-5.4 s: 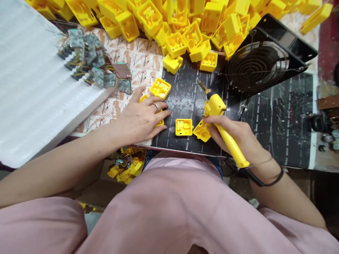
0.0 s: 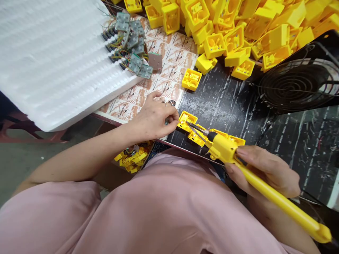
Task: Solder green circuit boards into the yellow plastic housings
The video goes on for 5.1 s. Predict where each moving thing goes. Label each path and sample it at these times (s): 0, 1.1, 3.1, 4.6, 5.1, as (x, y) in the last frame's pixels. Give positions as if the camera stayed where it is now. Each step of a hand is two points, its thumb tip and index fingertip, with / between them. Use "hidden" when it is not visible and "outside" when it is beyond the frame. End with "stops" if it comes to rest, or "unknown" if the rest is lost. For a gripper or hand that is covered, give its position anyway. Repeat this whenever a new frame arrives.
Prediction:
yellow soldering gun: (225, 149) (223, 146) (235, 142) hidden hidden
green circuit board with wires: (167, 121) hidden (163, 113) hidden (166, 117)
left hand: (175, 120)/(173, 124) (177, 119)/(172, 124) (177, 113)/(175, 115) (182, 111)/(178, 113) (117, 19)/(125, 21)
right hand: (225, 158)/(235, 151) (224, 156)/(227, 150) (231, 152)/(250, 142) unknown

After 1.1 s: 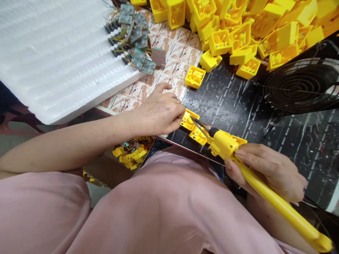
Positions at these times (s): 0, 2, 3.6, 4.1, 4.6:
yellow soldering gun: (225, 145) (237, 142) hidden hidden hidden
green circuit board with wires: hidden hidden hidden outside (224, 127)
left hand: (179, 117)/(173, 122) (179, 110)/(177, 112) (184, 109)/(180, 111) (121, 9)/(128, 12) (230, 122)/(233, 120)
right hand: (225, 156)/(229, 150) (232, 152)/(253, 143) unknown

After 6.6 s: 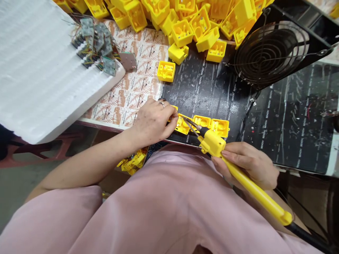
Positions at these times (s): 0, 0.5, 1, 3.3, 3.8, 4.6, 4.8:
yellow soldering gun: (214, 144) (221, 141) (228, 137) (260, 122) (261, 111) (223, 109) (215, 104)
yellow plastic housing: (183, 125) (183, 125) (183, 125) (183, 125) (183, 125) (165, 130) hidden
yellow plastic housing: (201, 124) (201, 124) (201, 124) (201, 124) (201, 124) (200, 124) (193, 120)
yellow plastic housing: (220, 128) (220, 128) (220, 128) (220, 128) (220, 128) (214, 128) (206, 124)
left hand: (173, 116)/(172, 117) (174, 115)/(173, 118) (176, 118)/(175, 122) (175, 121)/(168, 127) (174, 122)/(169, 126) (155, 134)/(168, 132) (150, 93)/(164, 86)

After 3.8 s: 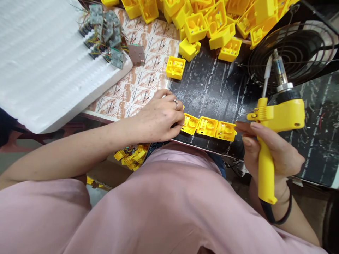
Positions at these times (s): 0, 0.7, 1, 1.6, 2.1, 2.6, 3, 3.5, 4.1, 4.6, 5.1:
yellow soldering gun: (275, 118) (232, 112) (225, 107) (232, 104) (201, 89) (237, 106) (243, 116) (272, 128) (217, 136) (214, 134) (227, 133)
yellow plastic housing: (175, 68) (175, 68) (174, 67) (186, 107) (185, 109) (185, 120) stops
yellow plastic housing: (190, 124) (170, 129) hidden hidden hidden hidden hidden hidden hidden hidden hidden
yellow plastic housing: (208, 127) (206, 125) (198, 121) (201, 117) (202, 120) stops
yellow plastic housing: (226, 131) (220, 130) (212, 126) (215, 124) (224, 123) (217, 123) (219, 126) (223, 125) stops
green circuit board with wires: hidden hidden hidden hidden outside (148, 117) (158, 128) hidden hidden hidden hidden
left hand: (180, 121)/(174, 125) (160, 132)/(173, 131) (157, 90)/(172, 84) (150, 51)/(143, 55) (167, 97)/(168, 82) (156, 117)/(164, 108) (158, 114)/(155, 114) (166, 105)/(166, 108) (177, 110)/(175, 113) stops
right hand: (235, 140)/(246, 126) (206, 135)/(212, 127) (200, 130)/(205, 122) (199, 131)/(211, 114) (182, 116)/(182, 104) (205, 126)/(209, 124) (218, 132)/(216, 134) (297, 155)/(301, 111) (218, 143)/(229, 150) (212, 142)/(222, 150) (228, 144)/(234, 150)

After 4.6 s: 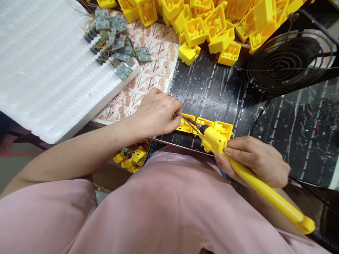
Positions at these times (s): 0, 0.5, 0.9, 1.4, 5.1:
yellow soldering gun: (215, 140) (228, 139) (225, 141) (225, 139) (235, 143)
right hand: (213, 148)/(223, 156) (228, 150)/(236, 157) (224, 151)/(234, 147) (221, 148)/(233, 156) (237, 158)/(239, 152)

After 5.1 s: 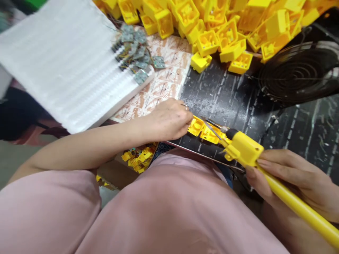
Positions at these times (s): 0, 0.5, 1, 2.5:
yellow soldering gun: (244, 150) (253, 137) (265, 123) (297, 165)
green circuit board with wires: (141, 76) (150, 78) (165, 81) hidden
left hand: (185, 122)/(181, 126) (153, 79)/(145, 83) (158, 81)/(159, 80) (203, 121)/(199, 125)

